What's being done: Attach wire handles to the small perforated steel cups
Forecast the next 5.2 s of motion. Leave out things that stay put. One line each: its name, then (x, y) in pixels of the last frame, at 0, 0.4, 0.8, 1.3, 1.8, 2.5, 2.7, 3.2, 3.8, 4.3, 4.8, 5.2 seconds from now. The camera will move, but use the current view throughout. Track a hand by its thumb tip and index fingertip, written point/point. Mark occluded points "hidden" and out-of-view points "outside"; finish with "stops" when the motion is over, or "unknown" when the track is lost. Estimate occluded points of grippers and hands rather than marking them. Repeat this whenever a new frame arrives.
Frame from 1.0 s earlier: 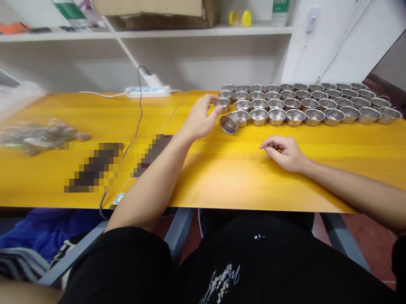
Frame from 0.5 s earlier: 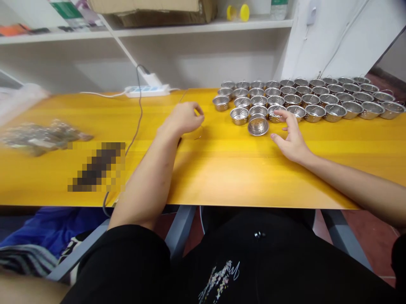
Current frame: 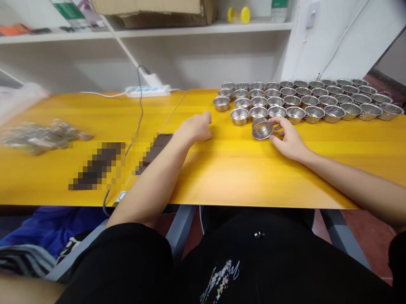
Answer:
small perforated steel cup: (263, 129) (257, 131) (258, 132) (259, 132) (258, 131) (250, 147) (249, 147) (253, 143) (247, 145) (255, 142) (257, 135) (256, 131)
left hand: (207, 138)/(209, 122) (208, 137)/(210, 123) (211, 115)/(210, 109) (219, 108)/(213, 108) unknown
right hand: (271, 138)/(267, 123) (269, 140)/(265, 128) (269, 139)/(266, 128) (268, 140)/(265, 127) (264, 139)/(259, 119) (269, 130)/(262, 133) (269, 138)/(265, 148) (263, 139)/(264, 143) (266, 131)/(266, 137) (268, 134)/(268, 134) (262, 141)/(265, 139) (262, 141)/(266, 139)

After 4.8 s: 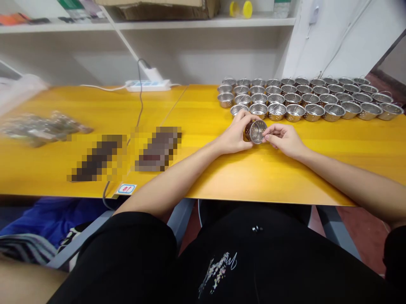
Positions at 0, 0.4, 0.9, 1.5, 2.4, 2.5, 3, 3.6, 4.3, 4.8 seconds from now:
small perforated steel cup: (256, 132) (255, 128) (255, 127) (260, 136) (262, 139) (263, 140) (263, 138) (263, 138) (257, 131) (261, 140)
thin curved wire handle: (263, 133) (268, 125) (267, 129) (269, 131) (266, 129) (267, 129) hidden hidden (263, 129) (266, 139)
left hand: (256, 145)/(260, 123) (261, 142)/(259, 120) (263, 143)/(259, 119) (257, 147)/(264, 129) (262, 148)/(267, 128) (262, 148)/(267, 129) (264, 148)/(265, 132) (264, 148)/(266, 132) (261, 142)/(261, 121) (262, 151)/(269, 131)
right hand: (261, 138)/(264, 135) (261, 137)/(265, 135) (263, 136)/(265, 135) (267, 137)/(270, 140) (269, 136)/(264, 133) (269, 135)/(265, 134) (269, 134)/(266, 134) (269, 133)/(266, 133) (266, 133)/(264, 134) (266, 143)/(272, 147)

